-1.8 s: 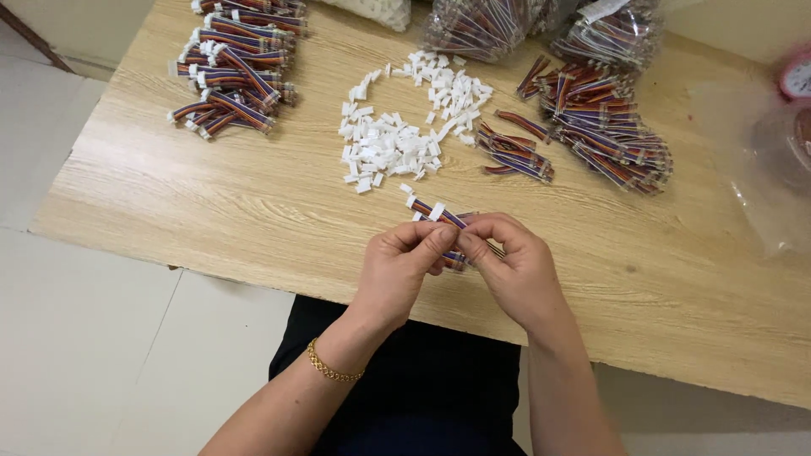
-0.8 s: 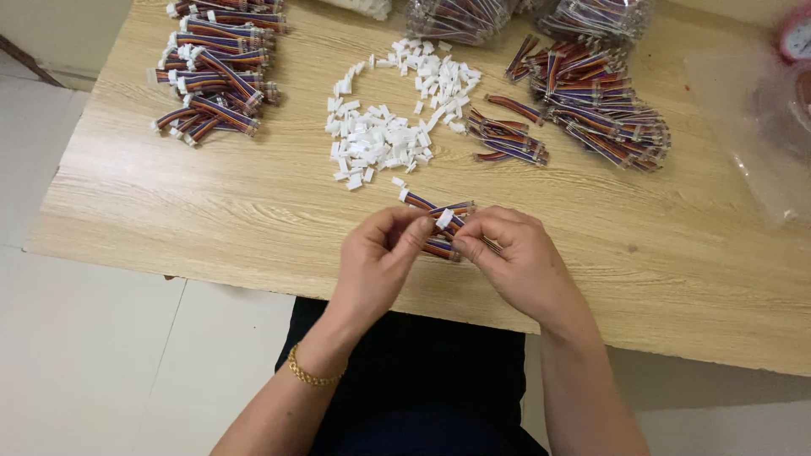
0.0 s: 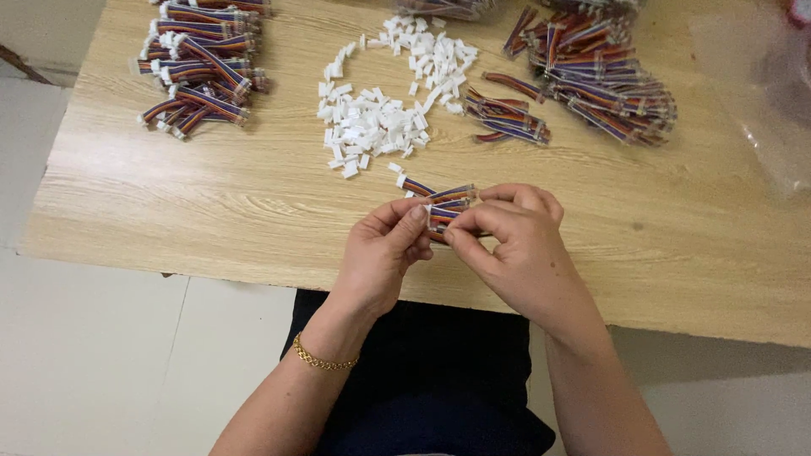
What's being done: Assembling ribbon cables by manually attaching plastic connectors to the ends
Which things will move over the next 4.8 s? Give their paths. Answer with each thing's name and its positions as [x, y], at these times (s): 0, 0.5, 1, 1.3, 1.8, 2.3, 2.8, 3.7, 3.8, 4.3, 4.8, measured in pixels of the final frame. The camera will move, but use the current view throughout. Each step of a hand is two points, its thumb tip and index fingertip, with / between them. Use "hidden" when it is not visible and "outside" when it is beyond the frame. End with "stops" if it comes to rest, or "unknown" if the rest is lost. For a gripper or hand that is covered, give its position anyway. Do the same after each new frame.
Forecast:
multicolored ribbon cable with white connector: [461, 218] [460, 219] [459, 220] [457, 221] [457, 222] [455, 217] [455, 214] [444, 196] [434, 196] [431, 219] [431, 219]
left hand: [422, 209]/[430, 205] [424, 208]/[434, 203] [423, 209]/[434, 206] [422, 209]/[433, 205] [421, 212]/[432, 209] [420, 206]/[429, 201] [420, 205]/[431, 201] [412, 201]/[415, 191] [404, 190]/[406, 179] [393, 199]/[395, 189] [380, 198]/[384, 188]
right hand: [450, 234]/[453, 236] [454, 227]/[458, 234] [453, 230]/[458, 238] [453, 226]/[462, 235] [453, 228]/[462, 237] [454, 224]/[457, 230] [450, 224]/[457, 230] [429, 215]/[432, 220] [440, 203]/[433, 199] [536, 128]/[538, 118] [522, 92]/[535, 86]

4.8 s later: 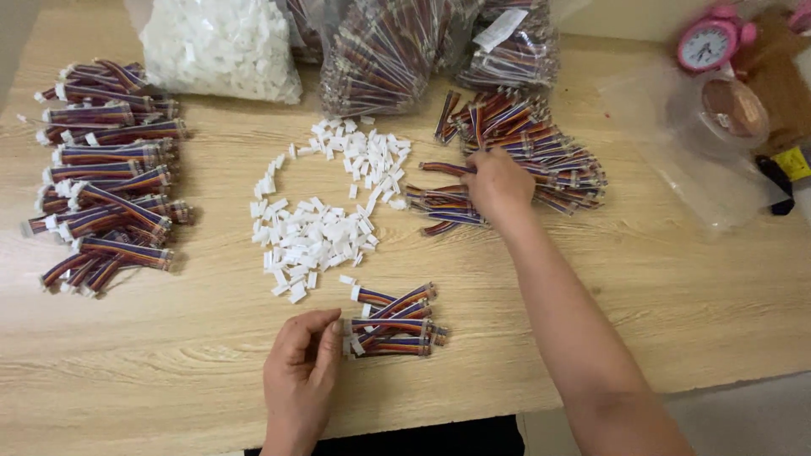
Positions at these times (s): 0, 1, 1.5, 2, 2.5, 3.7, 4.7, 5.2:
multicolored ribbon cable: hidden [451, 194] [436, 325] [430, 362] [436, 363] [426, 356] [455, 350] [435, 361]
left hand: [333, 327]/[336, 314] [341, 344]/[344, 333] [389, 347]/[390, 316] [426, 378]/[440, 368] [432, 375]/[443, 366] [424, 366]/[435, 360] [424, 374]/[436, 368] [423, 378]/[424, 387]
right hand: [460, 177]/[472, 167] [480, 200]/[475, 196] [476, 296]/[468, 273] [456, 364]/[448, 318] [460, 367]/[446, 330] [446, 356]/[439, 322] [482, 323]/[479, 292] [440, 360]/[445, 351]

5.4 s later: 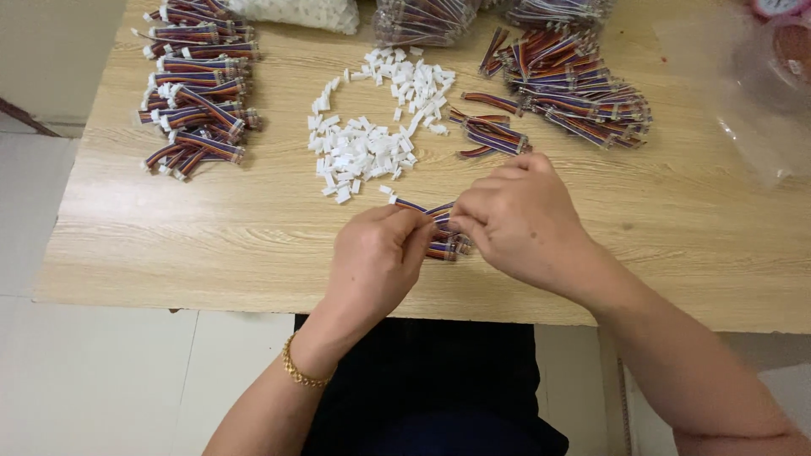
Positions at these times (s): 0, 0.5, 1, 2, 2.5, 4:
left hand: [432, 224]/[430, 232] [440, 230]/[443, 235] [445, 219]/[447, 212] [414, 207]/[440, 208] [432, 215]/[439, 213] [433, 217]/[439, 214]
right hand: [452, 218]/[468, 227] [449, 233]/[453, 242] [449, 219]/[444, 225] [448, 224]/[441, 231] [446, 229]/[439, 236] [449, 230]/[444, 237]

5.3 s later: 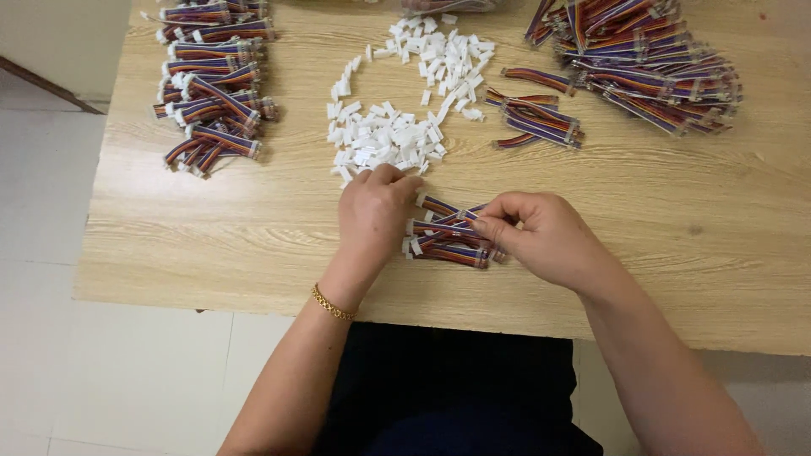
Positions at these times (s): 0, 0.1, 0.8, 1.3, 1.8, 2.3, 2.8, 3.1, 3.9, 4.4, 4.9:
multicolored ribbon cable: [489, 223] [492, 220] [478, 251] [474, 266] [481, 264] stops
left hand: [413, 192]/[419, 187] [412, 190]/[415, 186] [428, 247]/[437, 230] [430, 252]/[440, 234] stops
right hand: [481, 227]/[479, 233] [479, 224]/[479, 232] [457, 252]/[459, 261] [465, 265]/[467, 276] [472, 267]/[469, 276] [474, 265]/[471, 274] stops

